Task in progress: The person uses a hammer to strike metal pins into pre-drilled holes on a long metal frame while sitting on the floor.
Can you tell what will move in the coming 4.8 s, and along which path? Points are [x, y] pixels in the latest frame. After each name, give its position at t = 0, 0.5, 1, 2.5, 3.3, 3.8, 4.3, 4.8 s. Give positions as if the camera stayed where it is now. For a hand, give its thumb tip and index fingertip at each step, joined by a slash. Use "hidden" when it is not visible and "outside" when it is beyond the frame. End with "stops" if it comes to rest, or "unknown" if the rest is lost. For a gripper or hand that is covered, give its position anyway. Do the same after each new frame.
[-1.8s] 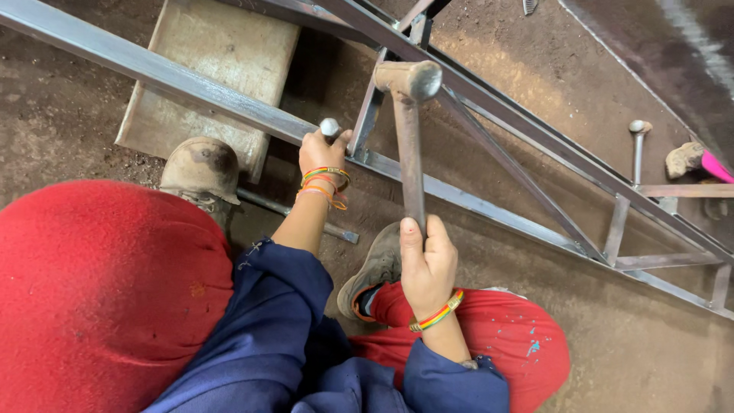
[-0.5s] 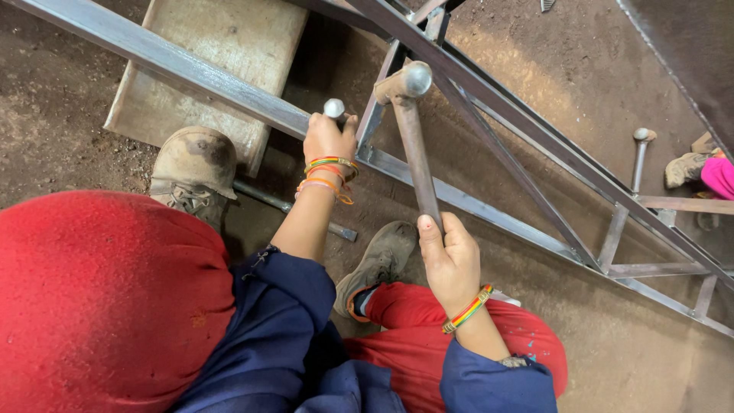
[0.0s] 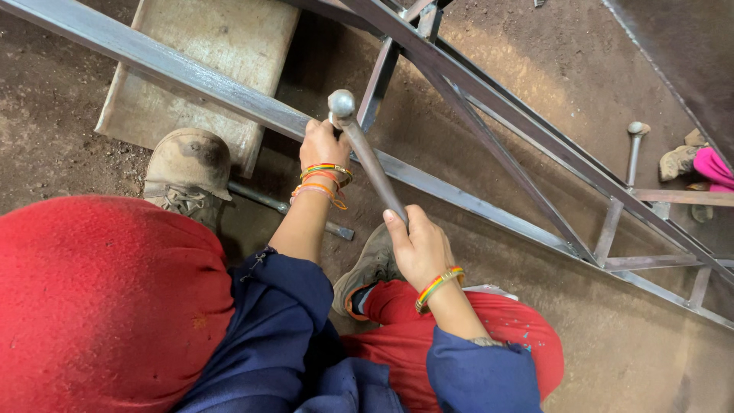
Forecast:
metal hammer with pipe handle: [372, 166] [366, 163] [419, 149] [417, 172] [329, 161] [275, 164] [289, 159] [287, 168]
short steel pin (chisel): [336, 124] [334, 127] [341, 131] [302, 122] [310, 134] [307, 138] [303, 144] [292, 137]
left hand: [351, 130]/[334, 130] [348, 135]/[336, 132] [356, 134]/[337, 134] [323, 124]/[304, 129] [327, 134]/[311, 144] [324, 140]/[302, 145] [322, 146]/[302, 153] [311, 137]/[291, 144]
right hand: [392, 212]/[403, 220] [387, 208]/[401, 225] [425, 214]/[418, 233] [423, 216]/[414, 233] [351, 200]/[374, 209] [317, 207]/[343, 211] stops

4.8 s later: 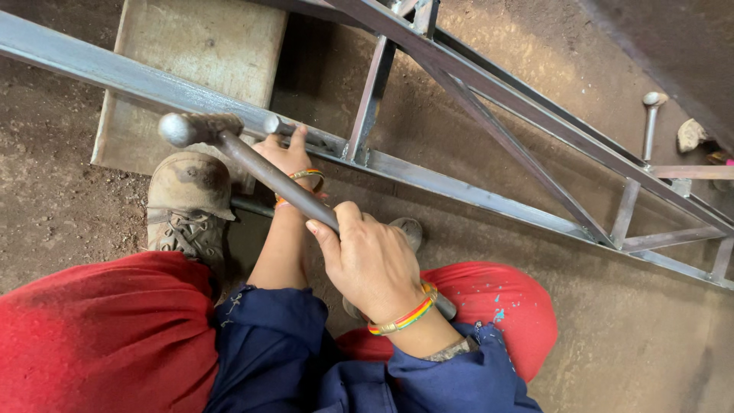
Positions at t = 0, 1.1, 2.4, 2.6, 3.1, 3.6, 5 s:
metal hammer with pipe handle: [275, 179] [295, 170] [288, 172] [287, 163] [315, 166] [300, 165] [427, 147]
short steel pin (chisel): [287, 130] [296, 129] [308, 134] [306, 132] [313, 133] [311, 133] [324, 81]
left hand: [306, 130]/[286, 137] [314, 127]/[298, 136] [317, 131]/[306, 130] [322, 131]/[311, 129] [324, 134]/[312, 131] [325, 130]/[317, 130] [331, 97]/[322, 86]
right hand: [313, 222]/[342, 226] [333, 217]/[358, 225] [330, 222]/[354, 225] [336, 218]/[359, 221] [340, 209]/[364, 218] [336, 217]/[359, 221] [436, 209]/[432, 230]

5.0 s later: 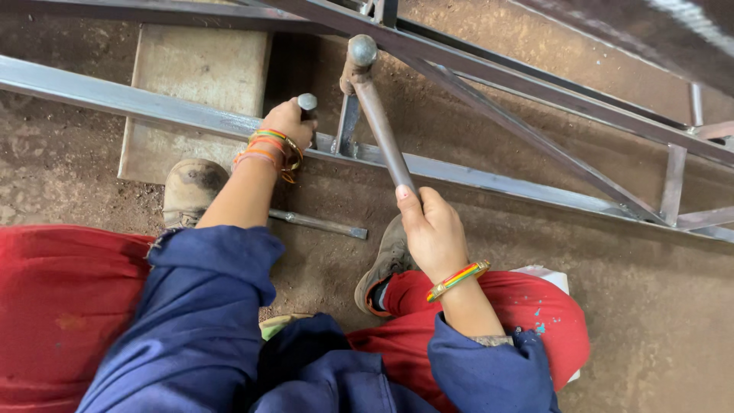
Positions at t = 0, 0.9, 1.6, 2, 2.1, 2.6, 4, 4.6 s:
metal hammer with pipe handle: [383, 135] [393, 143] [399, 138] [394, 128] [386, 132] [371, 151] [382, 117] [372, 112]
short steel pin (chisel): [306, 109] [334, 111] [320, 98] [325, 98] [326, 97] [327, 101] [328, 94] [327, 103]
left hand: [314, 121]/[306, 114] [338, 125]/[333, 111] [325, 107]/[315, 104] [327, 113]/[317, 110] [328, 112]/[317, 109] [331, 116]/[319, 109] [334, 106]/[320, 104] [332, 116]/[320, 112]
right hand: [402, 189]/[411, 213] [412, 202]/[418, 220] [411, 190]/[401, 213] [402, 187]/[397, 210] [399, 185]/[391, 208] [382, 184]/[390, 207] [391, 177]/[392, 199] [380, 175]/[388, 188]

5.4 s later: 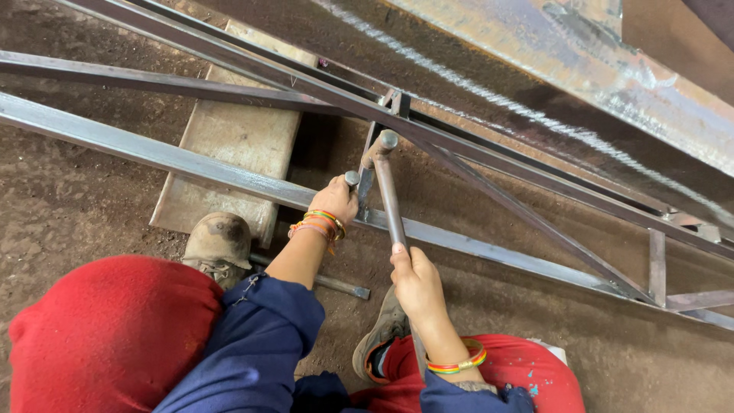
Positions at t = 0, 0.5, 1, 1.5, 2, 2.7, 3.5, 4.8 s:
metal hammer with pipe handle: [390, 204] [385, 212] [386, 213] [398, 197] [393, 203] [389, 194] [392, 188] [405, 192]
short steel pin (chisel): [351, 182] [356, 185] [353, 182] [351, 180] [351, 181] [343, 180] [342, 174] [327, 170]
left hand: [355, 191]/[346, 183] [357, 196]/[349, 191] [357, 193]/[348, 187] [351, 192]/[344, 187] [352, 192]/[344, 187] [347, 191]/[336, 186] [353, 186]/[344, 182] [336, 180]/[329, 176]
right hand: [399, 245]/[394, 266] [398, 248]/[402, 269] [394, 250]/[397, 271] [401, 243]/[398, 263] [397, 245]/[399, 266] [391, 237]/[394, 257] [400, 232]/[403, 253] [410, 232]/[404, 253]

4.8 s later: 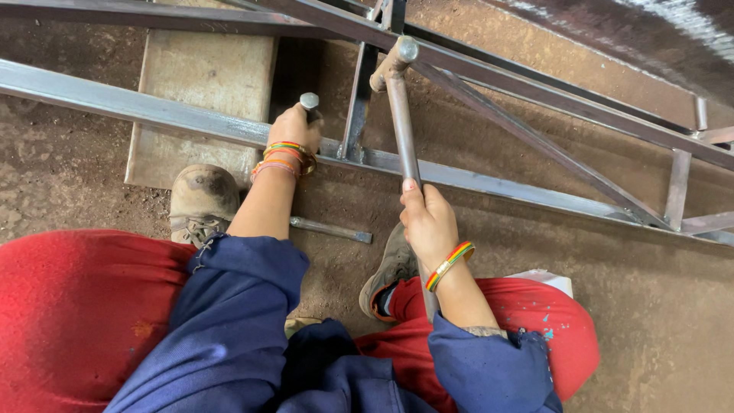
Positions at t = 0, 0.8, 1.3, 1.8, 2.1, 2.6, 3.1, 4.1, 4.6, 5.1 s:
metal hammer with pipe handle: [403, 132] [404, 139] [406, 143] [413, 139] [422, 142] [460, 157] [475, 167] [455, 157] [454, 160] [449, 150]
short steel pin (chisel): [310, 108] [292, 117] [284, 124] [257, 97] [267, 118] [328, 85] [361, 110] [356, 102] [365, 87] [363, 98]
left hand: [321, 120]/[312, 116] [304, 117]/[287, 127] [301, 116]/[287, 125] [283, 92]/[270, 94] [282, 113]/[270, 114] [345, 101]/[334, 90] [354, 124]/[362, 106] [351, 118]/[353, 113] [365, 107]/[365, 95] [358, 115]/[359, 105]
right hand: [409, 179]/[402, 203] [406, 182]/[402, 205] [407, 185]/[403, 208] [412, 184]/[405, 206] [419, 184]/[410, 205] [445, 195]/[433, 212] [453, 199]/[441, 215] [435, 200]/[425, 218] [437, 196]/[427, 216] [426, 196]/[422, 217]

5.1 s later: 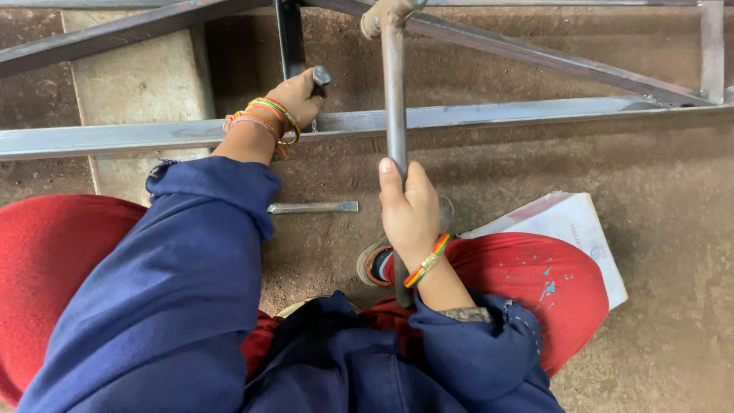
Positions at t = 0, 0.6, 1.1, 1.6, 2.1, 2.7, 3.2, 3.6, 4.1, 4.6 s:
metal hammer with pipe handle: [396, 109] [358, 126] [404, 103] [420, 99] [407, 126] [423, 139] [441, 228] [419, 192] [400, 198] [395, 201]
short steel pin (chisel): [319, 83] [320, 82] [321, 81] [358, 83] [345, 88] [342, 156] [335, 223] [349, 227] [362, 200] [385, 148]
left hand: [318, 101]/[319, 91] [321, 102]/[321, 90] [321, 100]/[324, 86] [354, 96]/[354, 87] [344, 106]/[338, 98] [346, 167]/[341, 157] [340, 227]/[330, 225] [347, 247]/[339, 235] [357, 222]/[355, 202] [393, 161]/[408, 145]
right hand: [382, 166]/[390, 189] [364, 163]/[374, 185] [397, 154]/[392, 179] [415, 161]/[408, 184] [405, 180]/[398, 201] [421, 176]/[417, 197] [427, 205]/[436, 218] [413, 175]/[419, 187] [391, 182]/[390, 193] [387, 205]/[387, 215]

